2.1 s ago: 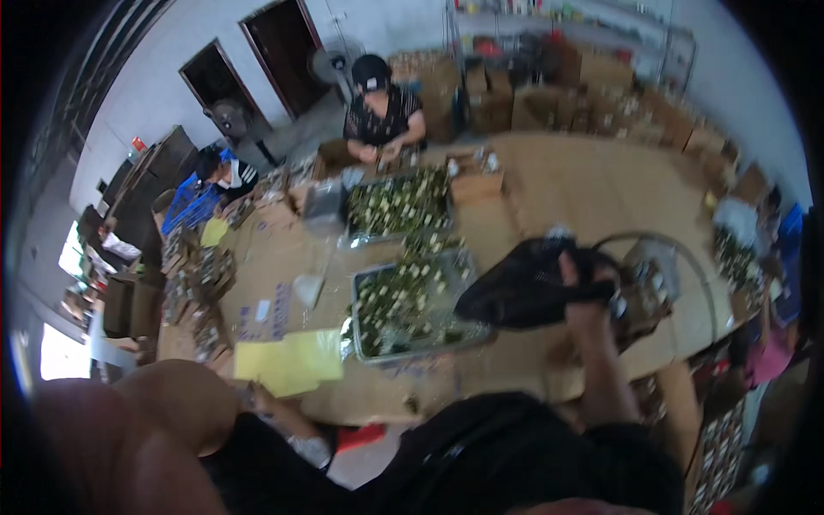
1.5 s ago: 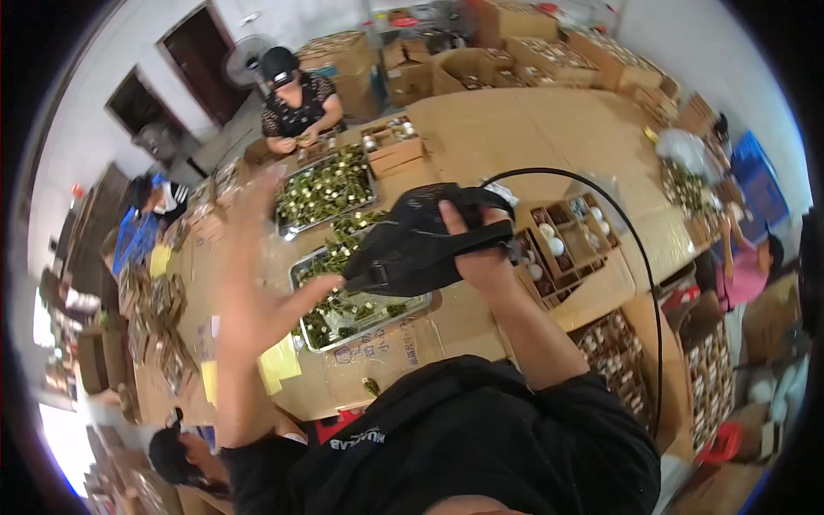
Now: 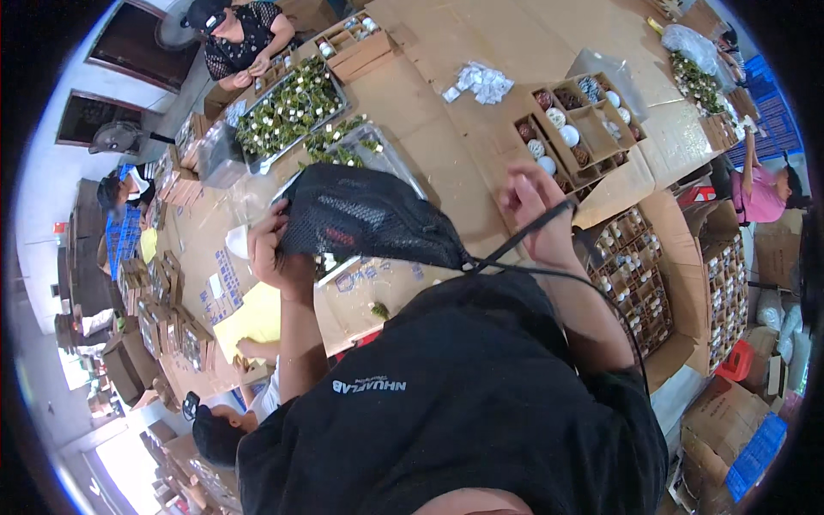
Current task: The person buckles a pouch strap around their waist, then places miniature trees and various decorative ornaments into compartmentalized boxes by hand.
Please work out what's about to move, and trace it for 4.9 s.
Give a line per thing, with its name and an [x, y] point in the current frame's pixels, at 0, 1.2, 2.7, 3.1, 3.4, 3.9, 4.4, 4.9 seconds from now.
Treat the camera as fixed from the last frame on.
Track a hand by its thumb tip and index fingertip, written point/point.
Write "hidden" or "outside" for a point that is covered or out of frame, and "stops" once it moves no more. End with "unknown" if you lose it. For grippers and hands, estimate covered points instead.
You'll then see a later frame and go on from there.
black mesh waist pouch with strap: [367, 219] [362, 197] hidden hidden hidden [366, 393] [369, 354] [371, 344]
left hand: [297, 214]/[286, 234] [278, 211]/[281, 203] [364, 395]/[377, 403] [377, 434]/[393, 438] [381, 430]/[396, 433] [372, 396]/[385, 406] [354, 362]/[381, 389] [361, 348]/[384, 363]
right hand: [519, 179]/[507, 170] [487, 317]/[487, 295] unknown

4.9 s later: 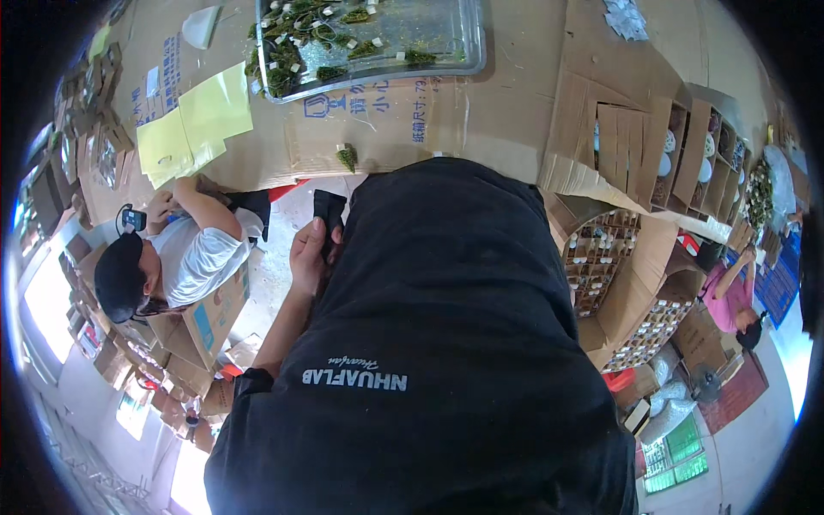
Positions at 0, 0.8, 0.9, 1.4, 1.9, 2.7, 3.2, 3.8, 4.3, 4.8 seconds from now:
black mesh waist pouch with strap: [328, 212] [537, 316] [535, 317] [535, 330] [589, 360] [434, 230] [386, 245] [375, 251] stops
left hand: [314, 216]/[337, 241] [312, 205]/[307, 198] [309, 204]/[305, 197] [295, 184]/[307, 189] [175, 190]/[198, 221] [422, 215]/[409, 240] [379, 247]/[374, 254] [322, 270]/[318, 250] [290, 283]/[289, 286] [296, 286]/[293, 296]

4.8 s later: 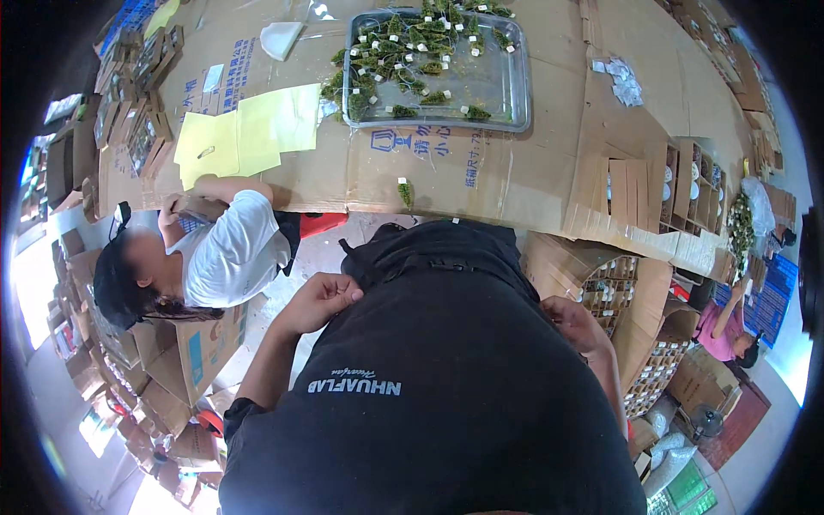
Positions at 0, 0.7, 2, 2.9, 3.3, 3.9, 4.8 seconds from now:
black mesh waist pouch with strap: [448, 264] [444, 281] [431, 254] [431, 267] stops
left hand: [357, 294]/[349, 306] [396, 271]/[383, 258] [413, 275]/[402, 273] [409, 296]/[398, 288] [409, 284]/[402, 274] [415, 266]/[418, 270] [419, 262]/[426, 260]
right hand: [543, 327]/[541, 324] [550, 309]/[553, 315] [441, 263]/[452, 252] [442, 279]/[444, 262] [442, 271]/[445, 254] [441, 282]/[442, 256] [439, 284]/[439, 254]

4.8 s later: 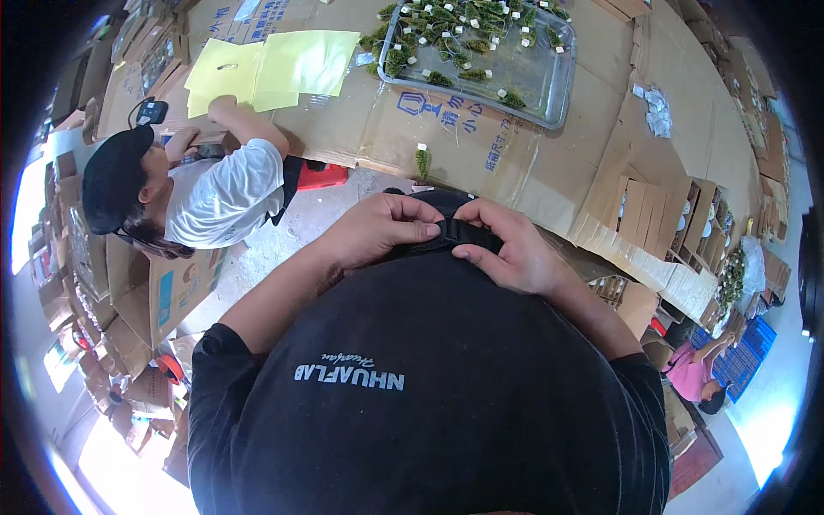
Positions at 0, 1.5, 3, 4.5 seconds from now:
black mesh waist pouch with strap: [451, 232] [443, 242] [476, 208] [471, 203]
left hand: [437, 228]/[443, 229] [433, 236]/[429, 255] [452, 222]/[448, 223] [459, 209]/[467, 212]
right hand: [456, 256]/[461, 225] [434, 268]/[442, 235] [497, 216]/[502, 214] [470, 218]/[482, 211]

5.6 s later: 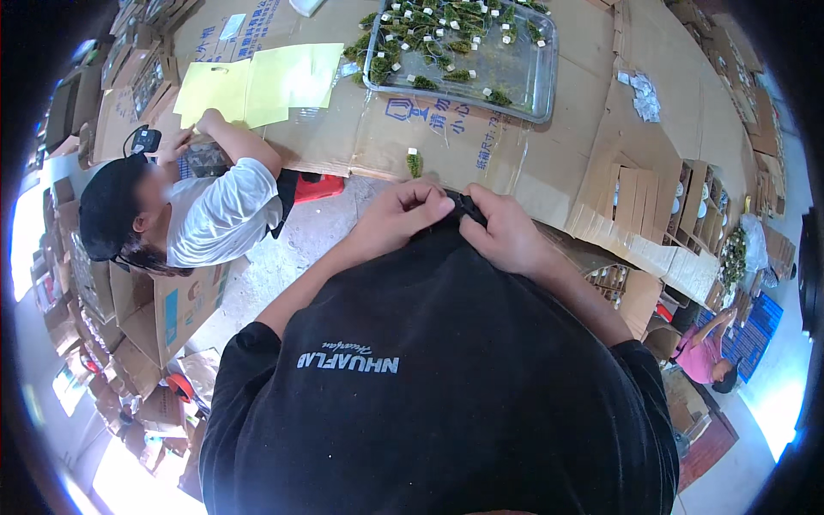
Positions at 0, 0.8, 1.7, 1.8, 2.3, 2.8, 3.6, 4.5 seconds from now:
left hand: [448, 207]/[436, 216] [439, 219]/[447, 226] [448, 214]/[462, 210] [450, 214]/[465, 210] [454, 212]/[458, 214] [439, 197]/[439, 204] [447, 224]/[456, 227] [452, 218]/[462, 221]
right hand: [461, 223]/[469, 210] [463, 225]/[464, 211] [458, 222]/[467, 185] [455, 221]/[467, 184] stops

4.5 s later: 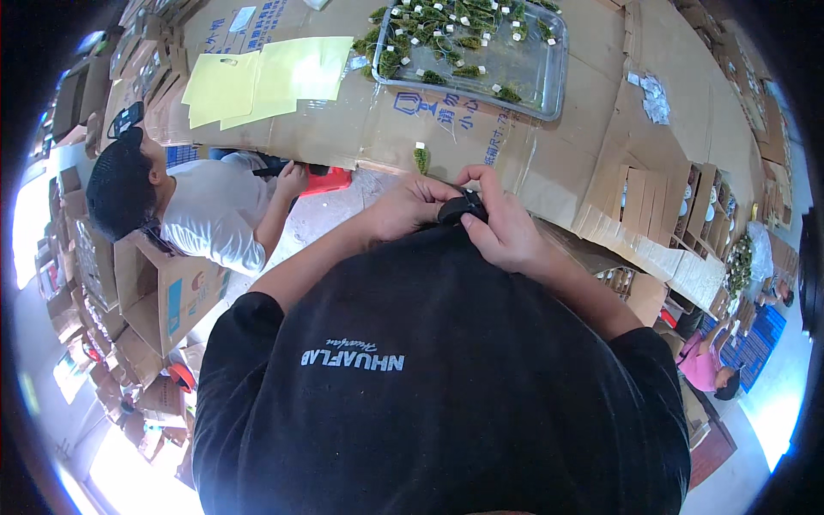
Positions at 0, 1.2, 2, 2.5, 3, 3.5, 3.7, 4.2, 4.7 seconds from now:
black mesh waist pouch with strap: [461, 207] [458, 203] [453, 201] [451, 200] [448, 198] [434, 208] [430, 212] [439, 208] [445, 217]
left hand: [458, 212]/[468, 215] [458, 202]/[460, 210] [441, 228]/[430, 199] [449, 225]/[437, 198] [440, 229]/[419, 211] [408, 246]/[392, 237] [398, 249]/[384, 241] [417, 235]/[401, 221] [413, 239]/[394, 232]
right hand: [465, 218]/[467, 177] [468, 211]/[461, 175] [471, 203]/[459, 172] [467, 200]/[457, 173] [461, 200]/[452, 177] [455, 208]/[449, 186] [454, 212]/[443, 190] [458, 211]/[449, 192] [468, 224]/[460, 203]

